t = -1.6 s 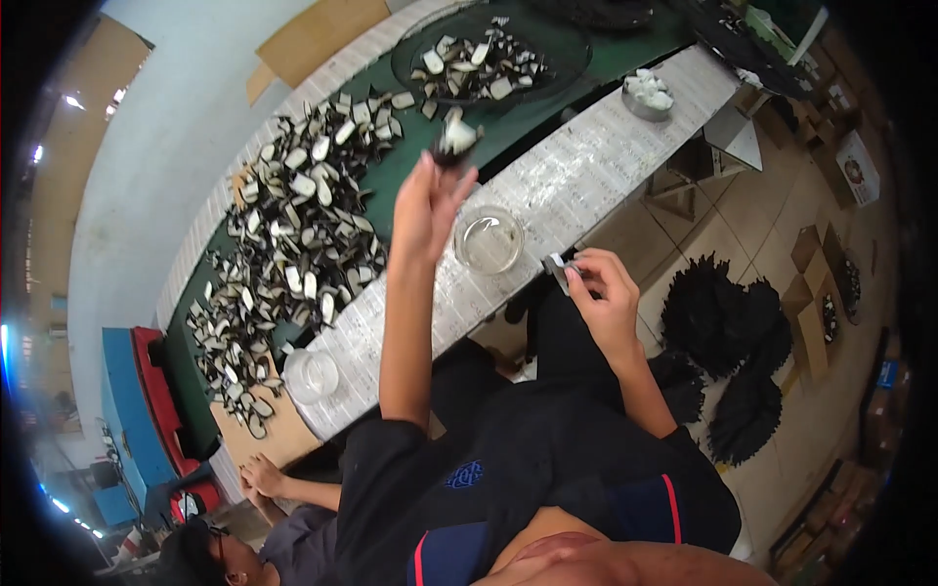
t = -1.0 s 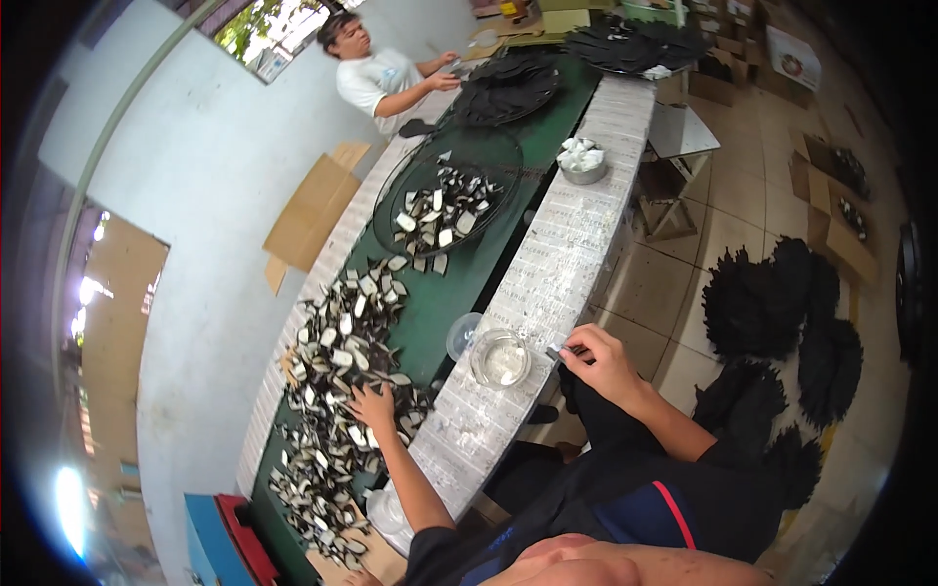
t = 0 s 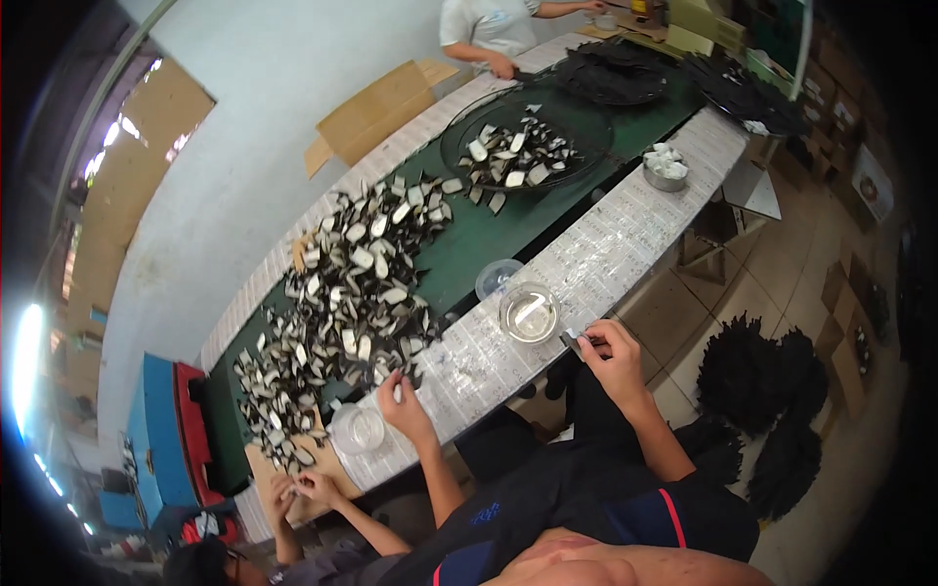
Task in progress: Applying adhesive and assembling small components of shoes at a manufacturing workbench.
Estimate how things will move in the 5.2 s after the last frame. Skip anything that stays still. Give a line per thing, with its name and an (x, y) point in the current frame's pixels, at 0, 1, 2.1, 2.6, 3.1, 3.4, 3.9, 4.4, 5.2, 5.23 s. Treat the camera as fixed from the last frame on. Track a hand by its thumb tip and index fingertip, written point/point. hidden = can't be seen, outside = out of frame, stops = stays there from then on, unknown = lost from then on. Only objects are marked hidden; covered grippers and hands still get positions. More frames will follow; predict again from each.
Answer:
small metal tool with white pad: (573, 340) (546, 358) (518, 383) (518, 385) (525, 386) (529, 378) (523, 378) (538, 354) (519, 378) (519, 378)
black and white shoe heel: (399, 387) (467, 369) (501, 377) (504, 381) stops
left hand: (406, 379)/(398, 372) (469, 374)/(461, 362) (502, 390)/(501, 386) (505, 394)/(504, 388) unknown
right hand: (584, 342)/(591, 335) (557, 358)/(561, 353) (524, 401)/(529, 393) (525, 399)/(529, 391) (537, 397)/(542, 390) (542, 387)/(547, 382) (532, 392)/(536, 384) (548, 366)/(553, 359) (531, 387)/(524, 370) (531, 387)/(523, 370)

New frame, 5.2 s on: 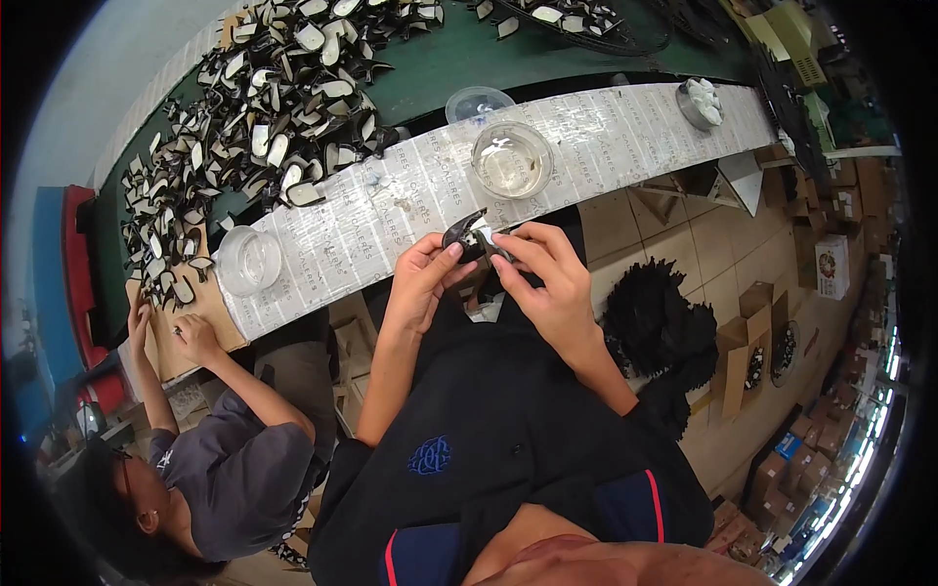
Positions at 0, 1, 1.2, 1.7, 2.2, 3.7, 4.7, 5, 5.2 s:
small metal tool with white pad: (494, 245) (545, 209) (587, 140) (579, 114) (570, 108) (581, 107) (581, 109) (570, 165) (544, 240)
black and white shoe heel: (465, 237) (463, 236) (458, 233) (444, 37) hidden hidden hidden hidden hidden
black and white shoe heel: hidden hidden hidden hidden hidden (370, 201) (416, 238) (432, 247) (474, 247)
left hand: (454, 245)/(460, 244) (443, 241)/(454, 244) (441, 238)/(447, 238) (426, 43)/(432, 43) (333, 110)/(319, 94) (371, 209)/(366, 170) (408, 247)/(404, 227) (423, 257)/(429, 237) (454, 259)/(464, 243)
right hand: (504, 261)/(504, 237) (561, 218)/(568, 200) (612, 144)/(607, 135) (598, 118)/(593, 112) (583, 114)/(580, 110) (597, 108)/(592, 106) (600, 109)/(593, 107) (592, 174)/(588, 167) (551, 260)/(562, 249)

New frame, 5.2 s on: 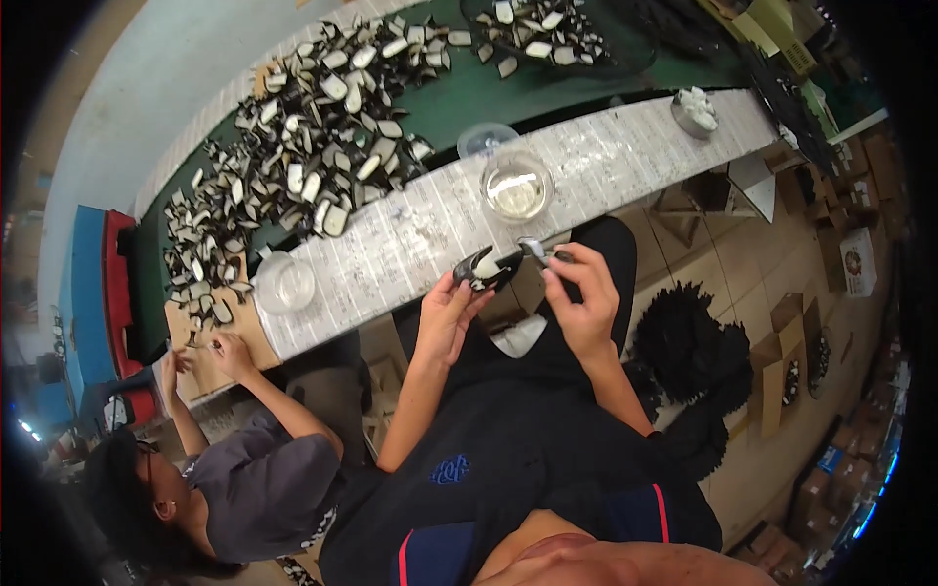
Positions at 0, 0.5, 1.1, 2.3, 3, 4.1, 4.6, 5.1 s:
small metal tool with white pad: (541, 253) (514, 292) (504, 292) (510, 278) (524, 270) (524, 264) (510, 278) (532, 264)
left hand: (466, 281)/(474, 267) (484, 293)/(491, 281) (479, 290)/(487, 278) (482, 291)/(485, 275) (473, 284)/(487, 277) (471, 278)/(484, 276) stops
right hand: (550, 272)/(557, 259) (518, 314)/(521, 303) (511, 311)/(514, 298) (519, 295)/(522, 280) (532, 287)/(538, 271) (530, 287)/(532, 267) (522, 297)/(520, 277) (537, 287)/(540, 267)

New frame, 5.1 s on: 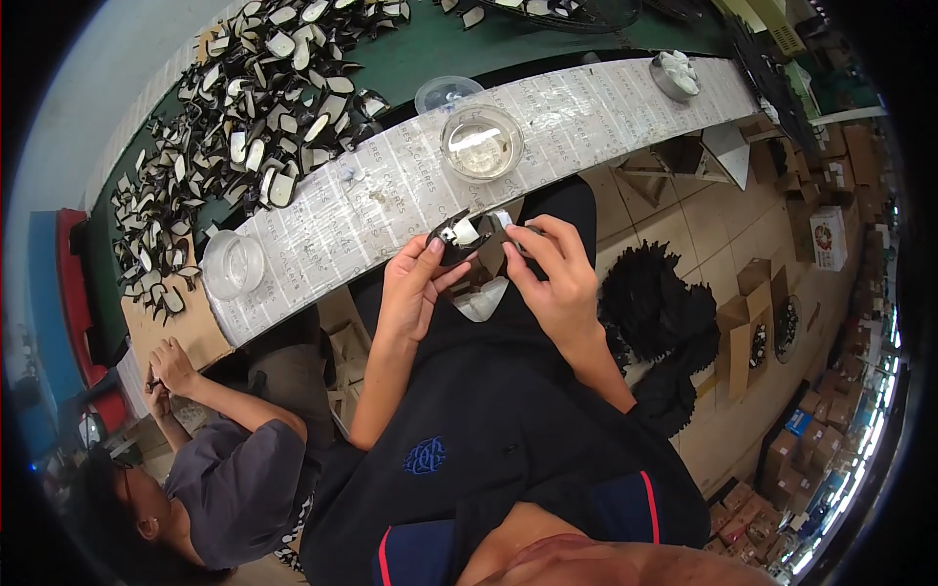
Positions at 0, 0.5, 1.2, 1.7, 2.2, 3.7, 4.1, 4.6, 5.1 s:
small metal tool with white pad: (507, 227) (528, 179) (544, 104) (530, 106) (522, 105) (534, 112) (524, 108) (533, 99) (529, 108)
black and white shoe heel: (456, 237) (455, 237) (376, 257) outside hidden hidden hidden hidden hidden
black and white shoe heel: hidden hidden hidden hidden hidden (372, 202) (383, 235) (363, 312) (376, 288)
left hand: (434, 241)/(450, 239) (426, 239)/(448, 235) (369, 264)/(395, 231) outside (302, 115)/(287, 104) (362, 214)/(355, 201) (380, 249)/(379, 231) (348, 332)/(358, 318) (373, 303)/(381, 291)
right hand: (511, 253)/(516, 231) (549, 185)/(552, 171) (564, 107)/(558, 101) (549, 107)/(541, 104) (539, 102)/(532, 99) (549, 106)/(542, 103) (546, 101)/(539, 99) (549, 91)/(542, 88) (549, 103)/(543, 99)

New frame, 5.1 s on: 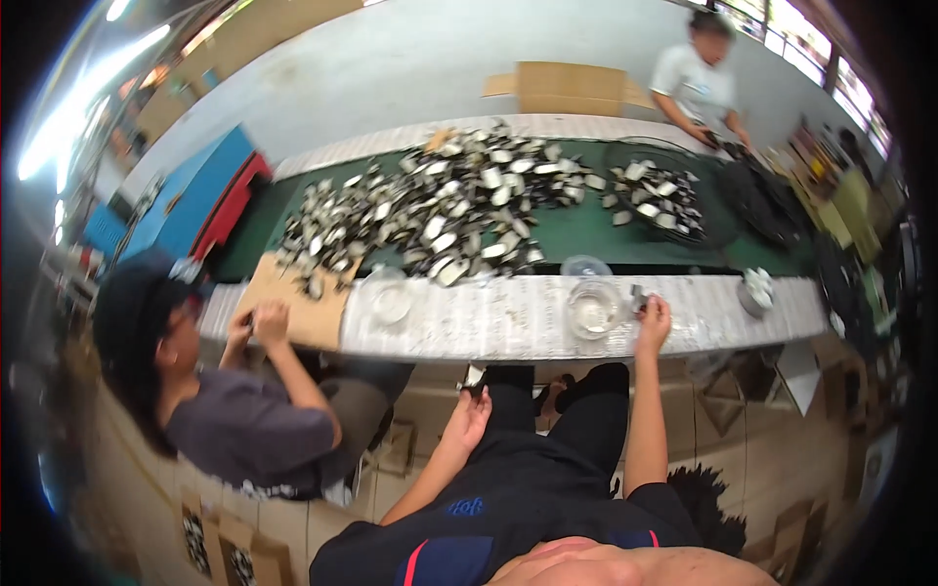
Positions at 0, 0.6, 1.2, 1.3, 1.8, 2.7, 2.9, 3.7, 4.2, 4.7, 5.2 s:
small metal tool with white pad: (639, 300) (639, 293) (641, 300) (641, 300) (643, 310) (624, 306) (570, 321) (554, 319) stops
black and white shoe heel: (472, 381) (484, 379) (485, 390) (484, 391) (477, 392) (526, 334) (532, 320) (529, 318) (534, 320) stops
left hand: (463, 389)/(473, 385) (473, 384)/(484, 381) (472, 396)/(487, 392) (476, 396)/(491, 388) (469, 394)/(487, 389) (515, 334)/(521, 331) (523, 323)/(528, 319) stops
right hand: (654, 300)/(651, 296) (652, 299)/(649, 296) (655, 302)/(652, 296) (656, 303)/(653, 298) (657, 309)/(652, 306) (634, 315)/(639, 306) (575, 340)/(580, 324) (556, 341)/(560, 323) (554, 341)/(558, 323) (550, 342)/(554, 326) (557, 341)/(565, 325)

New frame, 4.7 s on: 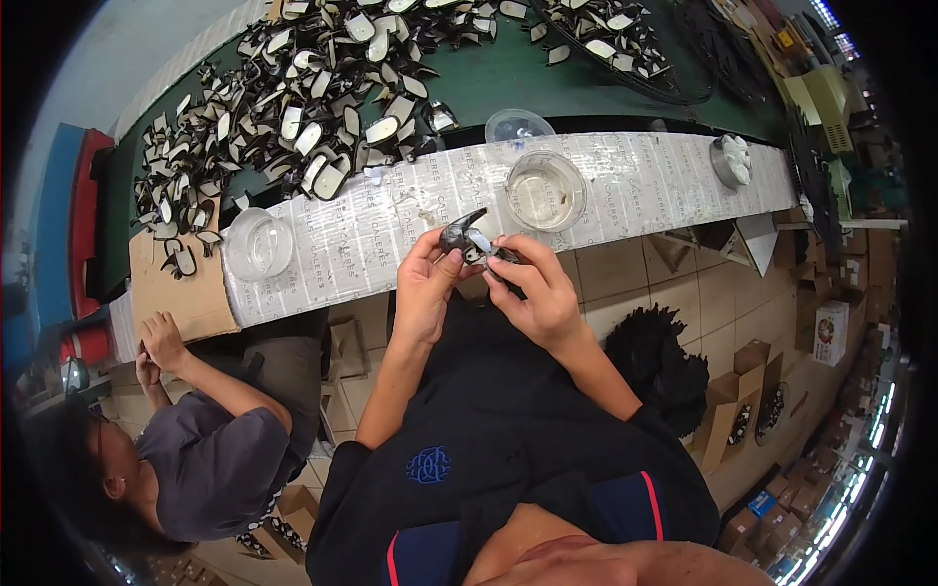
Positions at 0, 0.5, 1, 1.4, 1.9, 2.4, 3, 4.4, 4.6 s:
small metal tool with white pad: (490, 249) (498, 259) (502, 246) (502, 237) (531, 224) (493, 240) (515, 224) (539, 181) (461, 176)
black and white shoe heel: (463, 238) (466, 240) (471, 239) (473, 239) (473, 238) (468, 239) (466, 236) (490, 169) (448, 170)
right hand: (493, 276)/(497, 260) (506, 281)/(515, 264) (512, 265)/(519, 249) (507, 258)/(511, 241) (537, 243)/(547, 226) (506, 261)/(506, 239) (521, 244)/(525, 223) (539, 222)/(559, 189) (472, 216)/(468, 188)

